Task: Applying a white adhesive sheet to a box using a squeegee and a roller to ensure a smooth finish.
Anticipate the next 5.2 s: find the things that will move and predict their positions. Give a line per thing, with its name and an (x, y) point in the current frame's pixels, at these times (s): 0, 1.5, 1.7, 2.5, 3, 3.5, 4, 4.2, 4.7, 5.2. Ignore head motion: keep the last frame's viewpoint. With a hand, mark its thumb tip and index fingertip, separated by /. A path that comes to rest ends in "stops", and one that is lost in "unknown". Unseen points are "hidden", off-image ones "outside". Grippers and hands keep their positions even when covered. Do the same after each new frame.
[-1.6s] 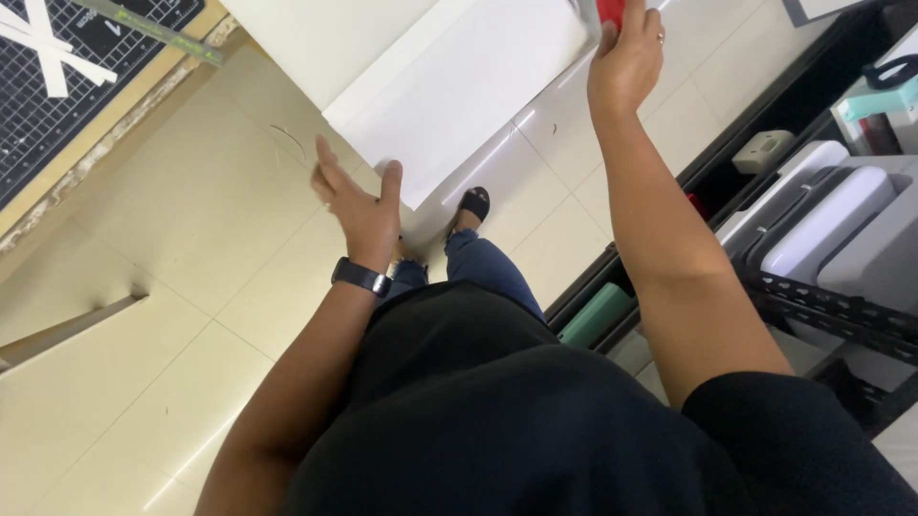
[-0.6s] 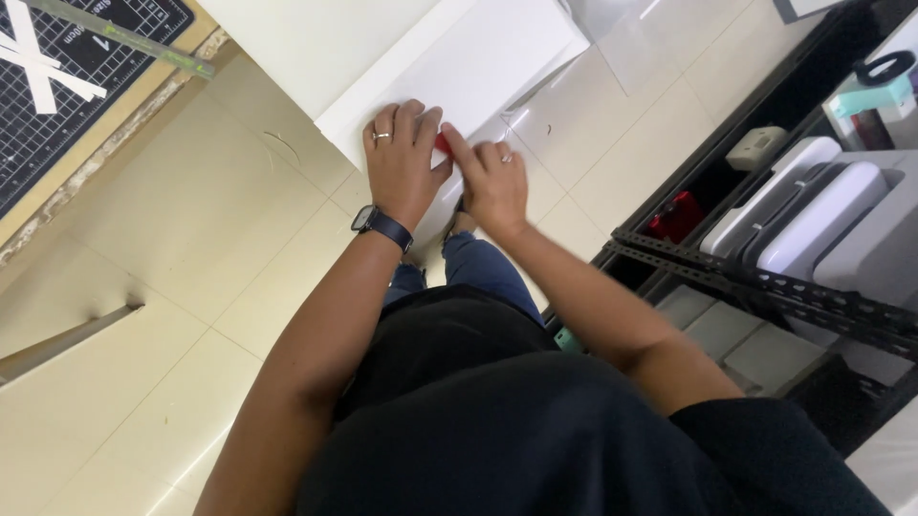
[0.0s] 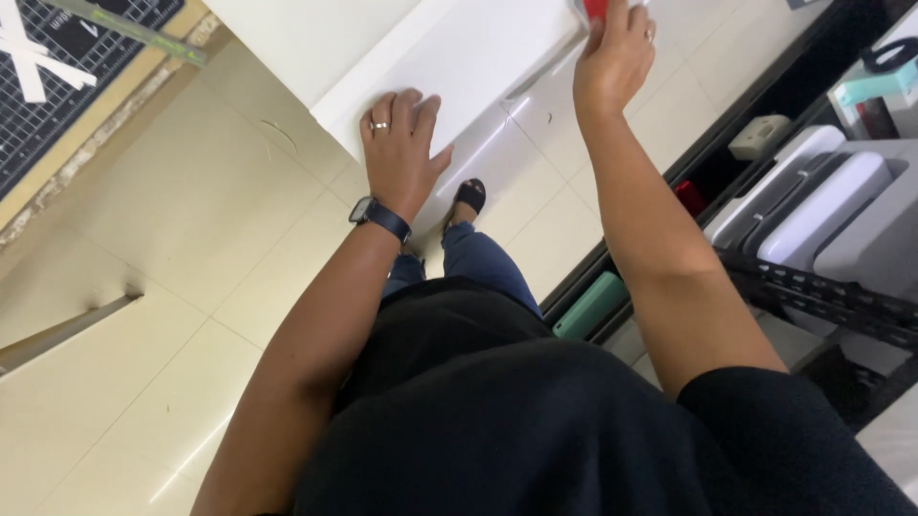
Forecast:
red plastic squeegee: (595, 9) (439, 132) (393, 185) (507, 70) (455, 121) (378, 155) (439, 48) (444, 57) (440, 54) (457, 26)
box covered in white adhesive sheet: (450, 75) (443, 107) (444, 102) (438, 99) (443, 103) (440, 90) (439, 95) (446, 94) (440, 89) (439, 85)
left hand: (448, 151)/(436, 110) (355, 148)/(402, 99) (356, 143)/(403, 97) (360, 145)/(396, 101) (361, 145)/(394, 103) (341, 139)/(354, 98) (344, 163)/(331, 138) stops
right hand: (598, 50)/outside (463, 164)/(430, 127) (437, 192)/(401, 162) (494, 97)/(505, 82) (483, 128)/(482, 114) (417, 162)/(384, 127) (463, 79)/(438, 36) (490, 75)/(467, 12) (477, 74)/(463, 18) (476, 64)/(459, 14)

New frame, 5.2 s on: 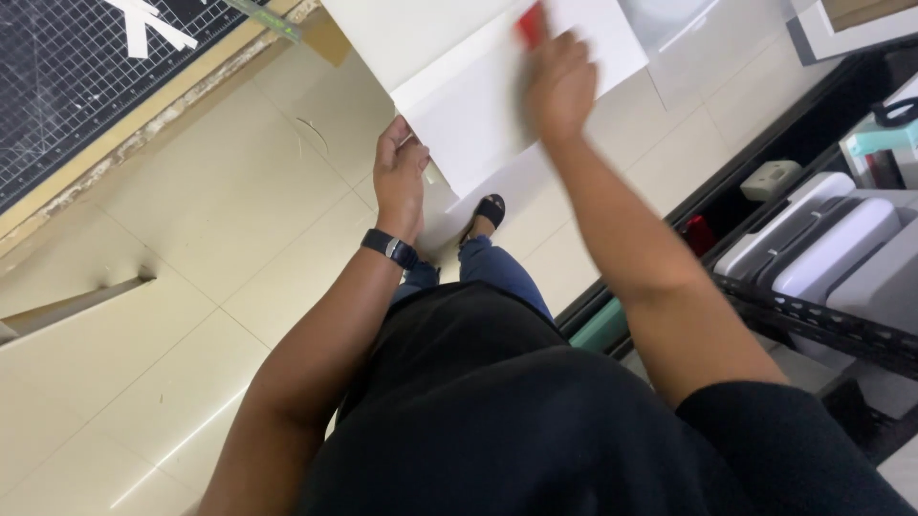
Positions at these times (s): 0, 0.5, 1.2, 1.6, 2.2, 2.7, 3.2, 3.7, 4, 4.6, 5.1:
red plastic squeegee: (532, 27) (483, 62) (481, 64) (421, 104) (543, 21) (528, 59) (509, 50) (476, 52) (461, 59) (430, 82) (420, 106)
left hand: (419, 146)/(404, 117) (419, 145)/(402, 118) (415, 145)/(405, 117) (410, 139)/(403, 116) (408, 138)/(401, 117) (433, 137)/(399, 119) (437, 142)/(402, 122) (437, 140)/(402, 119) (436, 138)/(400, 119) (434, 146)/(403, 116) (432, 145)/(402, 115)
right hand: (544, 65)/(537, 16) (506, 81)/(513, 60) (502, 99)/(499, 43) (475, 117)/(448, 68) (540, 55)/(545, 20) (559, 56)/(537, 43) (539, 38)/(513, 33) (509, 37)/(480, 39) (498, 44)/(467, 48) (468, 66)/(434, 71) (451, 90)/(427, 94)

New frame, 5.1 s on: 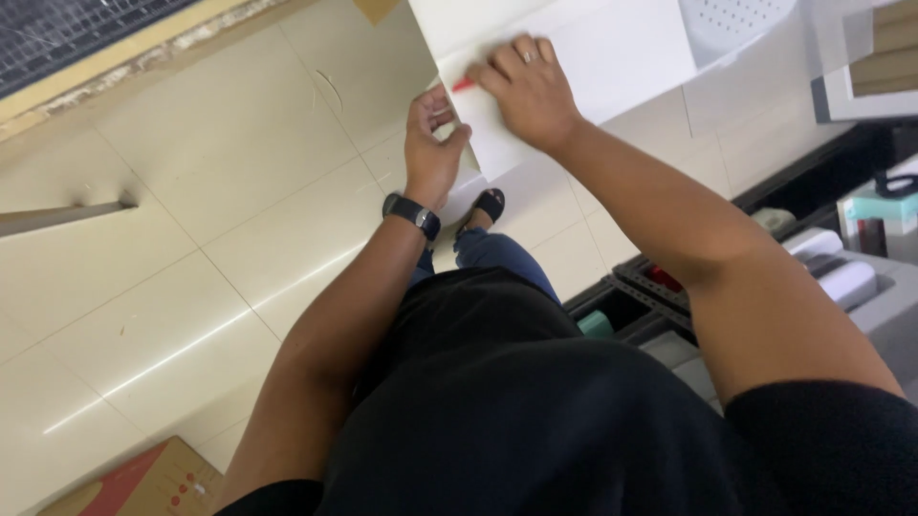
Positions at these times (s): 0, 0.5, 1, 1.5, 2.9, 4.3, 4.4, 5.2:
red plastic squeegee: (465, 83) (470, 122) (487, 165) (481, 68) (706, 53) (547, 36) (625, 17) (655, 71)
box covered in white adhesive sheet: (562, 72) (564, 73) (563, 76) (564, 73) (582, 72) (513, 95) (516, 94) (520, 92)
left hand: (467, 126)/(443, 89) (443, 116)/(444, 90) (441, 115)/(442, 90) (444, 118)/(443, 93) (472, 116)/(438, 87) (513, 154)/(512, 104) (511, 155)/(511, 105) (517, 151)/(521, 100)
right hand: (500, 73)/(475, 72) (512, 111)/(478, 110) (526, 142)/(488, 148) (520, 97)/(514, 45) (705, 72)/(731, 43) (565, 65)/(576, 8) (613, 42)/outside (672, 101)/(692, 46)

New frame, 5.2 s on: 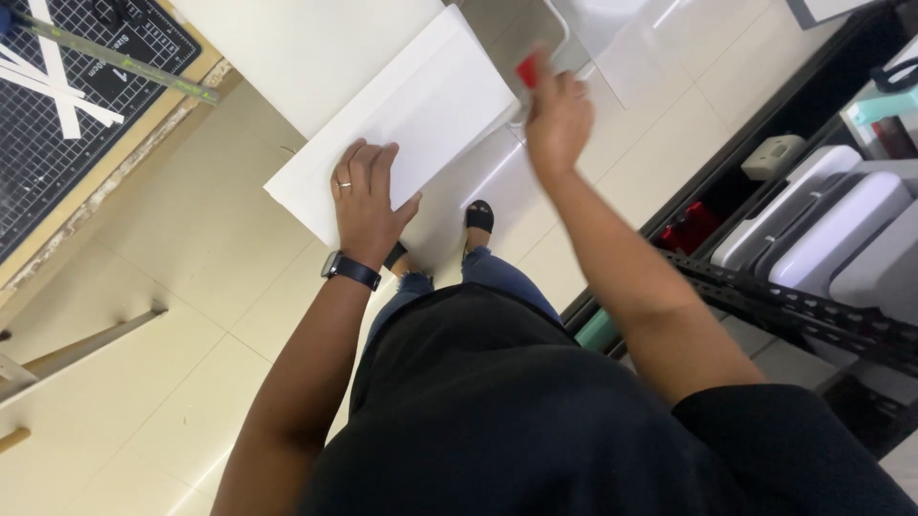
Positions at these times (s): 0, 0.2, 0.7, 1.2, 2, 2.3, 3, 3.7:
red plastic squeegee: (531, 72) (509, 97) (537, 73) (471, 29) outside outside outside outside
box covered in white adhesive sheet: (394, 140) (395, 130) (396, 145) (400, 143) (395, 143) (395, 148) (400, 158) (438, 133)
left hand: (417, 191)/(393, 150) (427, 188)/(423, 139) (461, 64)/(494, 66) (480, 150)/(450, 91) (468, 159)/(443, 102) (459, 165)/(427, 112) (461, 163)/(424, 111) (381, 180)/(333, 174)
right hand: (555, 96)/(544, 44) (510, 102)/(510, 83) (541, 86)/(531, 50) (496, 30)/(468, 24) outside unknown

